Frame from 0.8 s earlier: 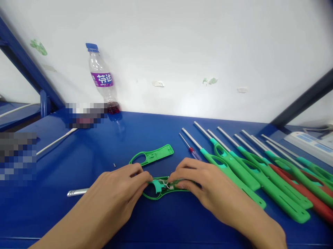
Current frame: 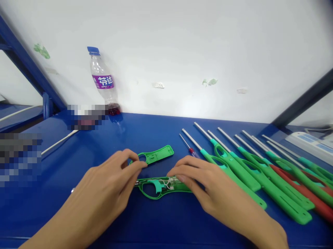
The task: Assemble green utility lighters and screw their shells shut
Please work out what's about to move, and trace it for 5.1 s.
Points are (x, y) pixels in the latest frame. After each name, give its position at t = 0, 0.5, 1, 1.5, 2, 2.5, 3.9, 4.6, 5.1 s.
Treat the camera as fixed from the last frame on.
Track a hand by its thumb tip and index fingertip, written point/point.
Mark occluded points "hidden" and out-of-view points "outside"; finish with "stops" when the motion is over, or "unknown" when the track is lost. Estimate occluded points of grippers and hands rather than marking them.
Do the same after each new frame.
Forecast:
green lighter shell cover: (153, 156) (152, 157) (153, 157) (163, 160) (166, 170) (165, 185) stops
left hand: (136, 169)/(145, 169) (133, 165)/(135, 167) (134, 162)/(136, 163) (139, 160)/(141, 160) (135, 172)/(147, 163) (135, 182)/(147, 185) (134, 182)/(147, 175) (136, 179)/(144, 187) (136, 179)/(141, 188)
right hand: (180, 175)/(166, 180) (190, 167)/(174, 169) (188, 164)/(175, 162) (182, 165)/(172, 151) (180, 171)/(174, 158) (176, 189)/(175, 180) (178, 177)/(176, 175) (173, 189)/(187, 189) (172, 186)/(186, 188)

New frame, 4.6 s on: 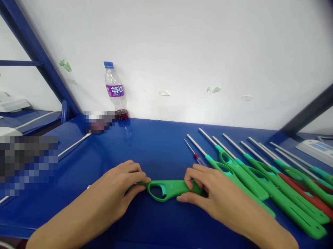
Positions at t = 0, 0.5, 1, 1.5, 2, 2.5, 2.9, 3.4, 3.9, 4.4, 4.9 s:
green utility lighter with metal nozzle: (158, 191) (157, 191) (156, 190) (154, 185) (159, 178) (164, 186) (164, 189) (160, 190) (173, 195) (175, 189) (175, 186)
green lighter shell cover: (172, 189) (171, 189) (171, 189) (170, 186) (175, 179) (184, 189) (183, 189) (179, 195) (191, 201) (193, 191) (198, 184)
left hand: (144, 181)/(151, 190) (143, 181)/(148, 191) (140, 179)/(151, 187) (124, 181)/(129, 180) (132, 172)/(140, 171) (138, 174)/(156, 170) (129, 176)/(153, 172) (126, 176)/(152, 174) (153, 184)/(166, 178) (159, 193)/(165, 185) (153, 190)/(153, 201)
right hand: (179, 193)/(193, 194) (178, 191)/(191, 193) (179, 195)/(186, 187) (179, 193)/(182, 183) (179, 183)/(183, 188) (180, 191)/(177, 189) (178, 187)/(174, 183) (176, 184)/(173, 196) (181, 220)/(176, 186) (191, 187)/(187, 194) (193, 180)/(199, 178)

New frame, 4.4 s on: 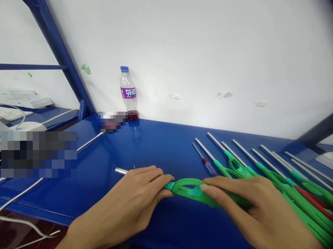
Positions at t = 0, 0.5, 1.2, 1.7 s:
green utility lighter with metal nozzle: (186, 189) (187, 186) (200, 206) (204, 198)
green lighter shell cover: (204, 192) (210, 186) (220, 202) (227, 199)
left hand: (171, 191)/(176, 184) (165, 188)/(164, 199) unknown
right hand: (203, 188)/(197, 195) (205, 181)/(211, 180) (211, 188)/(221, 195) (218, 171)/(223, 171)

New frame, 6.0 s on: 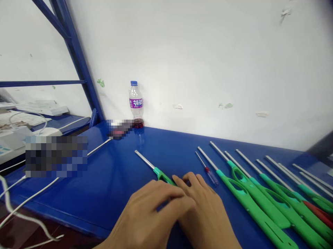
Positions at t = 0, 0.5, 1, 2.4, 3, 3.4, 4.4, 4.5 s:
green utility lighter with metal nozzle: (165, 178) (174, 187) (170, 184) (166, 186) stops
green lighter shell cover: hidden (181, 199) (181, 189) hidden hidden hidden hidden hidden
small screwdriver with purple and red handle: (207, 170) (207, 170) (207, 170) (206, 165) (217, 188) (219, 187) (218, 181) (214, 181)
left hand: (178, 209)/(199, 212) (176, 202)/(183, 215) (172, 191)/(181, 206) (169, 173)/(174, 172) (173, 177)/(182, 180) (174, 178)/(184, 182) (178, 185)/(190, 184) (179, 186)/(190, 186)
right hand: (179, 194)/(171, 181) (218, 174)/(215, 169) (188, 192)/(183, 190) (219, 171)/(199, 162) (222, 166)/(205, 195) (222, 165)/(207, 193) (202, 176)/(212, 182) (196, 183)/(209, 185)

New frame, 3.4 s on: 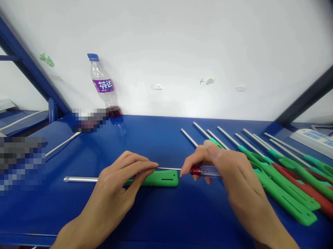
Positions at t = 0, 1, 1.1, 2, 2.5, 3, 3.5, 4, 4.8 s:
green utility lighter with metal nozzle: (137, 179) (137, 179) (137, 179) (138, 179) (136, 181) (133, 181) (133, 181) (133, 181) (132, 184)
small screwdriver with purple and red handle: (194, 170) (194, 163) (189, 165) (184, 153) (184, 155) (186, 158) (187, 154) (186, 156) (189, 154)
left hand: (149, 167)/(161, 169) (156, 173)/(167, 170) (157, 174)/(168, 172) (173, 169)/(177, 177) (159, 185)/(170, 175) (156, 183)/(168, 173) (156, 184)/(167, 175) (155, 183)/(167, 175) (147, 184)/(167, 176)
right hand: (198, 144)/(181, 179) (176, 160)/(188, 166) (169, 170)/(184, 170) (174, 158)/(177, 159) (170, 162)/(174, 160) (190, 152)/(173, 143) (185, 153)/(172, 135) (184, 156)/(167, 137) (182, 155)/(175, 140)

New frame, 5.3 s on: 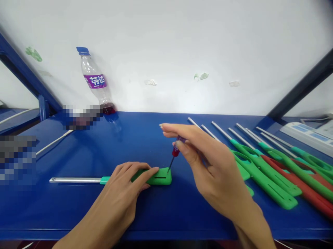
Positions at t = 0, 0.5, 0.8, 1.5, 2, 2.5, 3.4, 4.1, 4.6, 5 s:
small screwdriver with purple and red handle: (175, 151) (173, 152) (176, 149) (180, 151) (179, 151) (177, 153) (177, 153) (172, 160) (173, 158) (174, 156)
left hand: (141, 179)/(160, 169) (145, 182)/(163, 174) (149, 182)/(163, 174) (149, 181)/(165, 173) (149, 180)/(163, 173) (148, 179)/(164, 173) (149, 179)/(164, 172) stops
right hand: (180, 146)/(161, 128) (176, 147)/(158, 120) (169, 149)/(159, 129) (171, 149)/(166, 129) (181, 145)/(166, 126) (184, 144)/(168, 122) (177, 143)/(169, 135) (177, 154)/(159, 144) (180, 146)/(164, 140) (177, 146)/(173, 147)

